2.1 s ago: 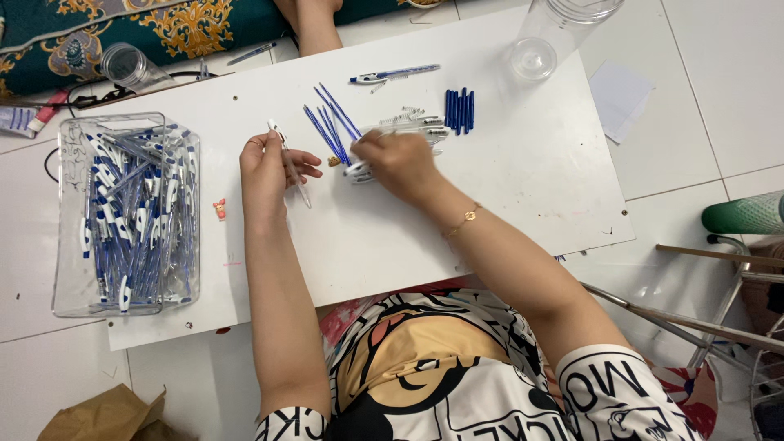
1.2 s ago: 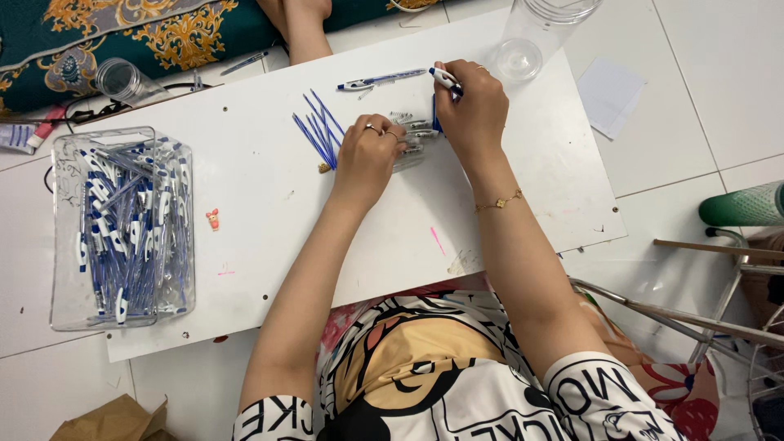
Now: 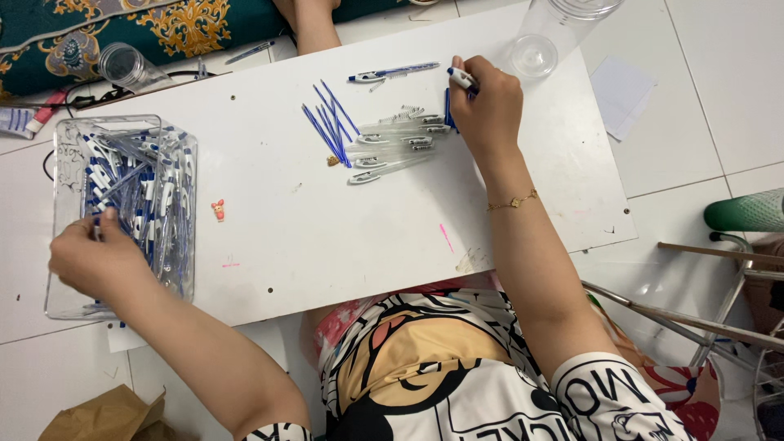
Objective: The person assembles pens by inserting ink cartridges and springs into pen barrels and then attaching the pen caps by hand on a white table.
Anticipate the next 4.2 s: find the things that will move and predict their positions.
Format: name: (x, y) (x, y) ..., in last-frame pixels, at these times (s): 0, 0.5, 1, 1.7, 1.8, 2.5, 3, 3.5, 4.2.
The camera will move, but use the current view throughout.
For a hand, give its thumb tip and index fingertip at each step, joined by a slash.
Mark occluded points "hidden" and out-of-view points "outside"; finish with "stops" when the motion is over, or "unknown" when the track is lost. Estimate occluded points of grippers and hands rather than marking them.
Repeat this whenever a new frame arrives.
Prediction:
blue and white retractable pen: (464, 81) (415, 120) (394, 137) (422, 116) (415, 127) (417, 138) (425, 99) (437, 89) (420, 107)
clear pen with white clip: (97, 230) (241, 202) (365, 111) (360, 133) (359, 134) (354, 126) (389, 147) (363, 135) (350, 153)
left hand: (107, 212)/(93, 217) (181, 172)/(198, 169) (373, 120)/(378, 127) (343, 119)/(366, 121) (344, 120)/(368, 121) (352, 120)/(372, 115) (390, 142)/(401, 154) (358, 125)/(377, 133) (351, 131)/(365, 133)
right hand: (457, 62)/(468, 93) (403, 116)/(400, 118) (378, 142)/(389, 147) (394, 109)/(393, 115) (381, 122)/(386, 127) (375, 120)/(384, 135) (402, 106)/(419, 135) (455, 58)/(409, 90) (395, 101)/(393, 110)

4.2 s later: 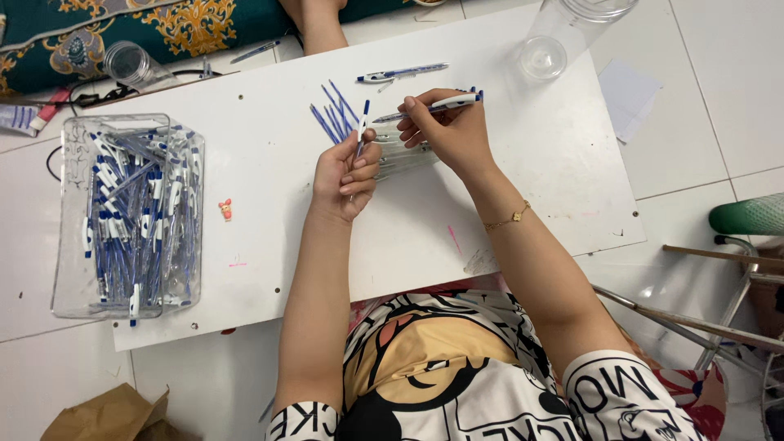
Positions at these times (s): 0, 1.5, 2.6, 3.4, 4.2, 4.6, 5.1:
blue and white retractable pen: (429, 108) (447, 107) (483, 87) (456, 95) (348, 155) (368, 133) (394, 116)
clear pen with white clip: (356, 153) (396, 153) (388, 168) (387, 169) (282, 139) (282, 142) (353, 172)
blue ink refill: hidden hidden (416, 102) (423, 107) (330, 135) (324, 144) (324, 144)
left hand: (358, 132)/(372, 134) (397, 140)/(404, 158) (396, 137)/(402, 157) (394, 140)/(408, 152) (266, 118)/(282, 118) (267, 117)/(282, 119) (368, 135)/(378, 148)
right hand: (404, 101)/(401, 111) (412, 95)/(410, 112) (464, 104)/(489, 117) (436, 66)/(425, 88) (359, 131)/(341, 131) (386, 112)/(359, 106) (377, 121)/(372, 132)

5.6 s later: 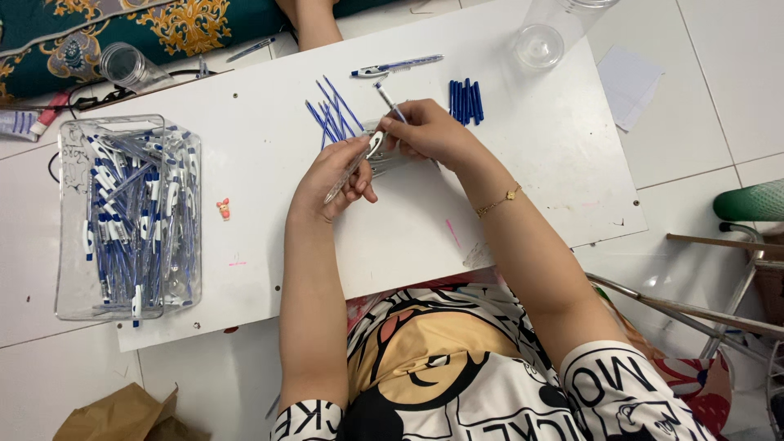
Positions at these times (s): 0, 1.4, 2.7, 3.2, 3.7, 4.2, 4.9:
blue and white retractable pen: (399, 115) (473, 54) (456, 61) (454, 61) (456, 61) (433, 103) (409, 138)
clear pen with white clip: (354, 168) (400, 145) hidden hidden hidden hidden hidden
clear pen with white clip: hidden hidden hidden hidden (72, 243) (343, 115) (348, 132)
left hand: (369, 137)/(374, 152) (402, 136)/(408, 129) (149, 255)/(133, 248) (144, 246)/(129, 244) (78, 241)/(60, 233) (334, 106)/(355, 102) (340, 124)/(356, 110)
right hand: (382, 121)/(380, 133) (459, 57)/(448, 73) (445, 64)/(445, 80) (444, 66)/(444, 81) (440, 60)/(447, 83) (407, 74)/(390, 105) (365, 132)/(366, 131)

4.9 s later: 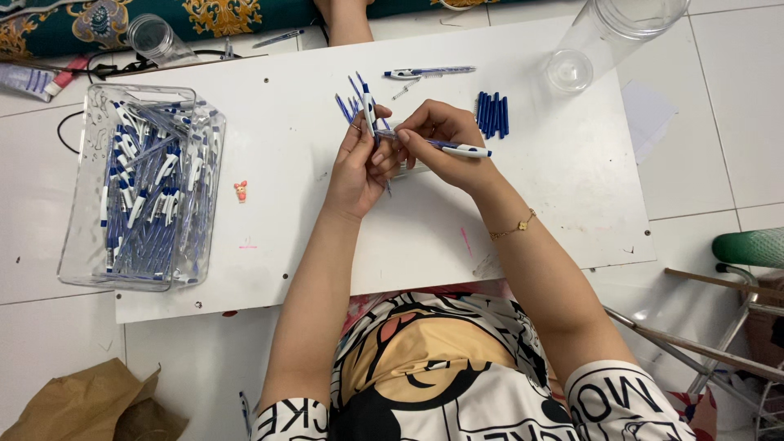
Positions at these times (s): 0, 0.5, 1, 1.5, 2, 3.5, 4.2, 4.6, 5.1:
blue and white retractable pen: (439, 145) (431, 147) (457, 137) (440, 105) (443, 109) (452, 107) (514, 88) (509, 95) (411, 143)
clear pen with white clip: (376, 132) (373, 130) (379, 133) (403, 171) (371, 154) (407, 168) (380, 167) (381, 167) (387, 189)
left hand: (369, 124)/(386, 112) (366, 121)/(385, 106) (373, 124)/(394, 110) (407, 153)/(416, 166) (373, 136)/(382, 143) (410, 150)/(412, 170) (386, 135)/(393, 150) (389, 137)/(398, 152) (415, 150)/(406, 201)
right hand: (397, 134)/(397, 133) (395, 138)/(395, 135) (425, 105)/(420, 128) (428, 116)/(435, 136) (442, 84)/(416, 110) (416, 110)/(419, 131) (493, 99)/(518, 119) (490, 100)/(520, 120) (408, 142)/(414, 166)

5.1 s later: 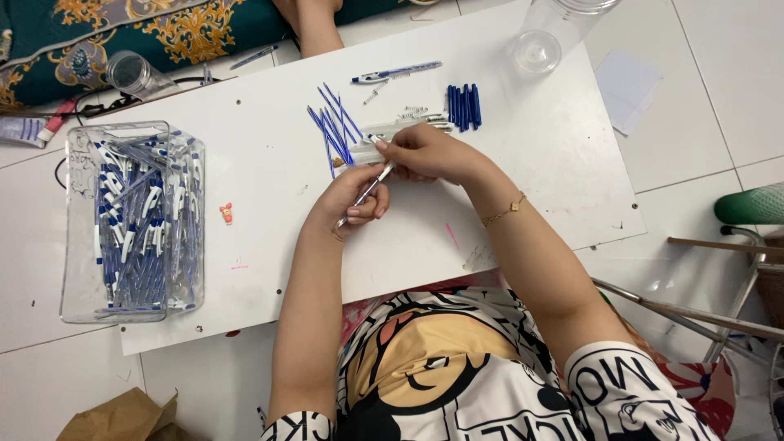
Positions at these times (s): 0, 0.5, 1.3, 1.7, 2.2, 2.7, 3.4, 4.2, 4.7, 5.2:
blue and white retractable pen: (385, 145) (408, 143) (436, 108) (463, 94) (474, 64) (481, 56) (361, 150) (451, 68) (447, 69) (442, 72)
clear pen with white clip: (365, 194) (355, 185) (356, 183) (357, 180) (344, 171) (327, 165) (306, 166) (398, 129) (407, 127) hidden
blue ink refill: hidden hidden (400, 129) (419, 113) (432, 89) (438, 73) (339, 107) hidden hidden hidden
left hand: (389, 152)/(385, 203) (372, 171)/(393, 170) (369, 156)/(387, 153) (369, 156)/(379, 154) (350, 141)/(355, 149) (323, 138)/(328, 149) (300, 142)/(306, 154) (381, 131)/(389, 121) (385, 144)/(391, 130) (142, 228)/(119, 224)
right hand: (381, 144)/(392, 167) (386, 137)/(388, 156) (415, 100)/(413, 109) (443, 78)/(446, 94) (460, 65)/(461, 73) (464, 51)/(471, 68) (350, 163)/(346, 126) (443, 64)/(451, 74) (441, 67)/(449, 76) (435, 71)/(442, 78)

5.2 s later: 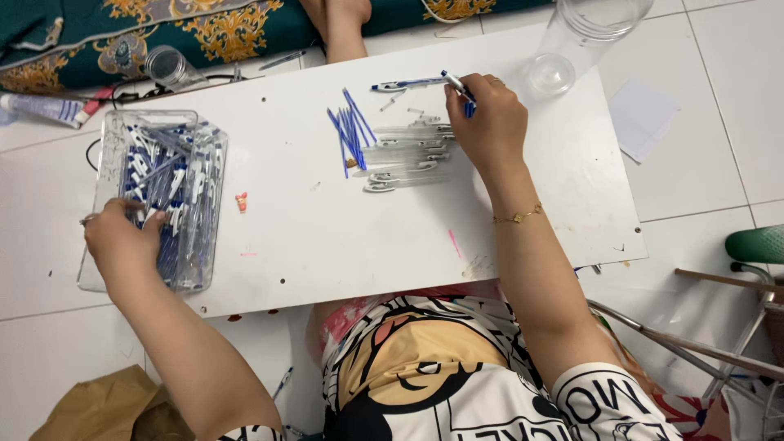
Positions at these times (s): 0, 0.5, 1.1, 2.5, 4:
blue and white retractable pen: (459, 88) (458, 98) (443, 116) (418, 140) (462, 103)
clear pen with white clip: hidden (92, 218) (364, 138) (367, 143) (388, 157)
left hand: (161, 213)/(140, 207) (56, 218)/(53, 210) (361, 128)/(374, 112) (361, 126)/(379, 113) (381, 134)/(404, 144)
right hand: (452, 87)/(459, 94) (453, 101)/(457, 95) (416, 102)/(410, 116) (386, 138)/(391, 138) (481, 66)/(431, 106)

